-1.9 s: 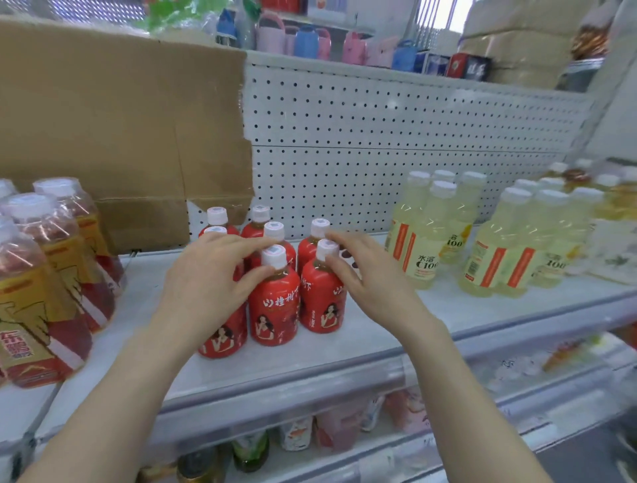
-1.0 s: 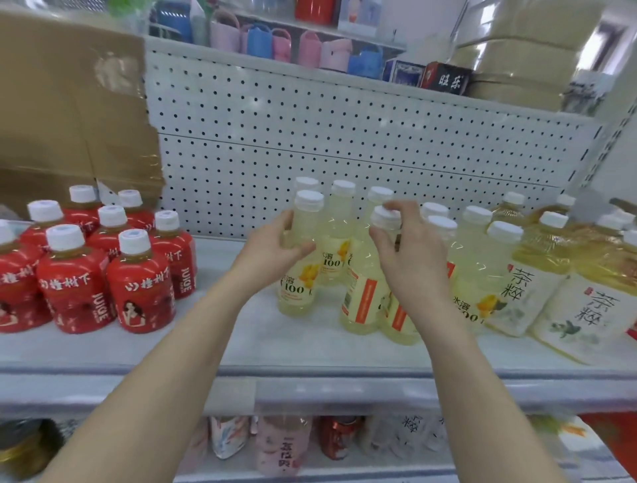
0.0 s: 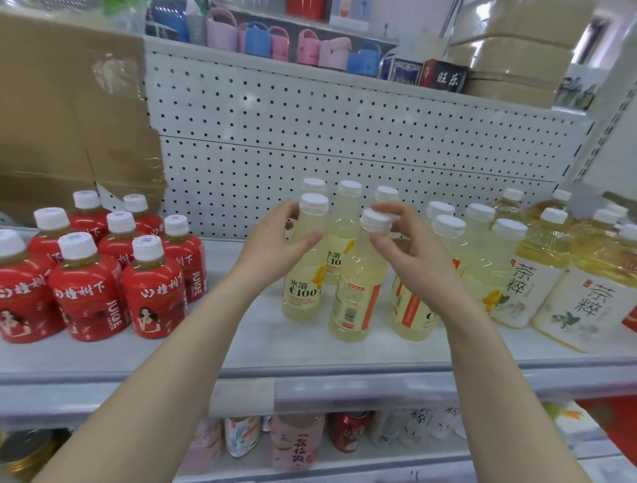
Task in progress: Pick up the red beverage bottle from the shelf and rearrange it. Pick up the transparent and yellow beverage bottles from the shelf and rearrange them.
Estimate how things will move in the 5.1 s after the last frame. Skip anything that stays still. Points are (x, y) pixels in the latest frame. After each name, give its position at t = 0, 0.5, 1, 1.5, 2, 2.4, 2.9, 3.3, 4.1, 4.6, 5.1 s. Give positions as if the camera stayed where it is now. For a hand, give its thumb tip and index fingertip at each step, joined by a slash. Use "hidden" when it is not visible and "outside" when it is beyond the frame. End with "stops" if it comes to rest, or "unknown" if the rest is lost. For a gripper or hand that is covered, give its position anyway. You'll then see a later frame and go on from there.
pale yellow C100 bottle: (306, 259) (301, 253) (301, 253) (303, 213) (315, 208) stops
pale yellow C100 bottle: (343, 229) (343, 229) (343, 229) (343, 229) (343, 229) (342, 233) (348, 204) stops
pale yellow C100 bottle: (385, 197) (385, 197) (385, 197) (385, 197) (385, 197) (385, 197) (365, 255) (367, 220) stops
pale yellow C100 bottle: (360, 277) (332, 278) (309, 276) (304, 278) (308, 276) (306, 278) (305, 278) (305, 278) (304, 278) (308, 279) (341, 297)
pale yellow C100 bottle: (425, 284) (425, 284) (425, 284) (425, 284) (425, 284) (425, 284) (425, 284) (425, 284) (368, 281) (354, 273) (354, 273)
pale yellow C100 bottle: (436, 214) (436, 214) (436, 214) (436, 214) (436, 214) (436, 214) (436, 214) (436, 214) (436, 214) (436, 214) (429, 258)
left hand: (321, 230)/(309, 211) (283, 247)/(289, 218) (301, 263)/(299, 238) (323, 271)/(312, 232) (327, 271)/(319, 231) (323, 271)/(313, 234) (322, 268)/(311, 235) (317, 270)/(307, 233) (319, 279)/(305, 236) (318, 284)/(300, 234) (461, 246)/(425, 212)
right hand: (371, 233)/(370, 208) (337, 232)/(338, 201) (330, 189)/(338, 193) (301, 197)/(302, 192) (316, 185)/(311, 177) (351, 194)/(352, 169) (379, 206)/(360, 198) (385, 199)/(373, 176) (372, 236)/(385, 202) (386, 226)/(401, 204) (494, 250)/(496, 235)

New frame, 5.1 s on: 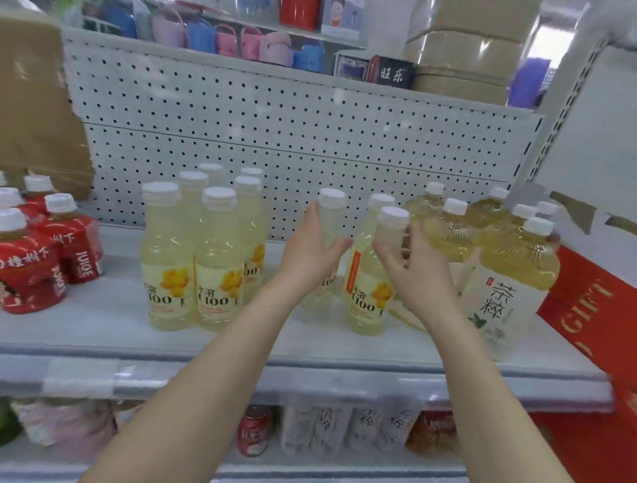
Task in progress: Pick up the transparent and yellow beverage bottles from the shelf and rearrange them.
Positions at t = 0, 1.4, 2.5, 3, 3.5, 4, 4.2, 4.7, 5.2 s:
pale yellow C100 bottle: (167, 259) (167, 259) (167, 259) (167, 259) (159, 257) (176, 257) (180, 257) (186, 266) (186, 266)
pale yellow C100 bottle: (220, 261) (220, 261) (220, 261) (220, 261) (224, 262) (236, 264) stops
pale yellow C100 bottle: (324, 249) (314, 210) stops
pale yellow C100 bottle: (366, 239) (364, 256) (280, 278) (274, 268) (263, 279) (272, 267) (277, 266) (291, 246) (291, 246)
pale yellow C100 bottle: (377, 273) (265, 286) (279, 230) stops
large tea bottle with white label: (443, 249) (443, 249) (443, 249) (443, 249) (443, 249) (443, 249) (443, 249) (443, 249) (431, 268)
left hand: (352, 237)/(323, 201) (290, 276)/(267, 242) (206, 221)/(181, 174) (210, 215)/(206, 171) (180, 261)/(168, 222) (194, 268)/(175, 221) (193, 268)/(175, 224) (345, 243)/(336, 200) (461, 213)/(453, 204)
right hand: (376, 240)/(389, 226) (367, 214)/(385, 182) (265, 255)/(286, 237) (264, 229)/(296, 202) (205, 205)/(232, 184) (263, 243)/(294, 206) (271, 239)/(298, 210) (492, 224)/(499, 203) (541, 247)/(524, 232)

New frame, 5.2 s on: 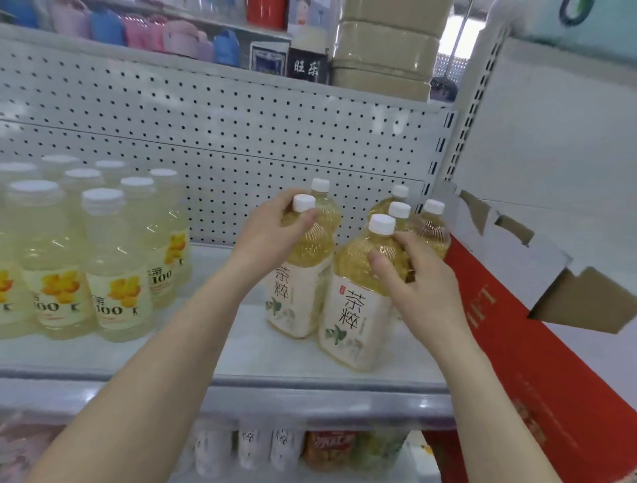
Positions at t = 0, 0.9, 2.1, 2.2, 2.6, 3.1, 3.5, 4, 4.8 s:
large tea bottle with white label: (297, 271) (268, 277) (268, 277) (268, 277) (268, 277) (272, 271) (305, 251) (308, 205) (308, 205)
large tea bottle with white label: (362, 296) (345, 290) (345, 290) (345, 290) (345, 290) (345, 290) (345, 290) (346, 289) (308, 291)
large tea bottle with white label: (322, 214) (322, 214) (313, 217) (312, 213) (317, 192) stops
large tea bottle with white label: (390, 204) (390, 204) (362, 218) (362, 218) (363, 217) (363, 204) stops
large tea bottle with white label: (401, 224) (394, 260) (395, 254) (395, 254) (395, 254) (393, 265) (395, 240) (383, 229) (383, 229)
large tea bottle with white label: (430, 234) (430, 234) (430, 234) (430, 234) (430, 234) (430, 234) (430, 234) (417, 261) (378, 296)
left hand: (315, 211)/(313, 201) (285, 159)/(300, 185) (324, 195)/(326, 178) (321, 194)/(320, 171) (289, 179)/(304, 183) (303, 218)/(299, 209) (327, 202)/(326, 192) (375, 259)/(361, 218) (333, 298)/(312, 215)
right hand: (372, 248)/(384, 232) (382, 205)/(385, 211) (366, 201)/(362, 187) (365, 201)/(362, 190) (358, 198)/(371, 195) (391, 211)/(394, 208) (383, 209)/(375, 199) (407, 234)/(436, 216) (384, 289)/(395, 233)

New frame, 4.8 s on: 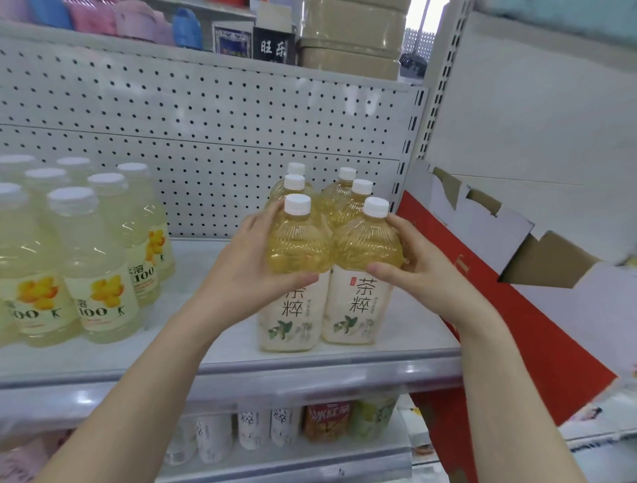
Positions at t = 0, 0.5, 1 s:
left hand: (319, 280)/(293, 200) (307, 281)/(269, 200) (315, 297)/(287, 232)
right hand: (367, 267)/(374, 213) (354, 261)/(373, 202) (341, 253)/(366, 208)

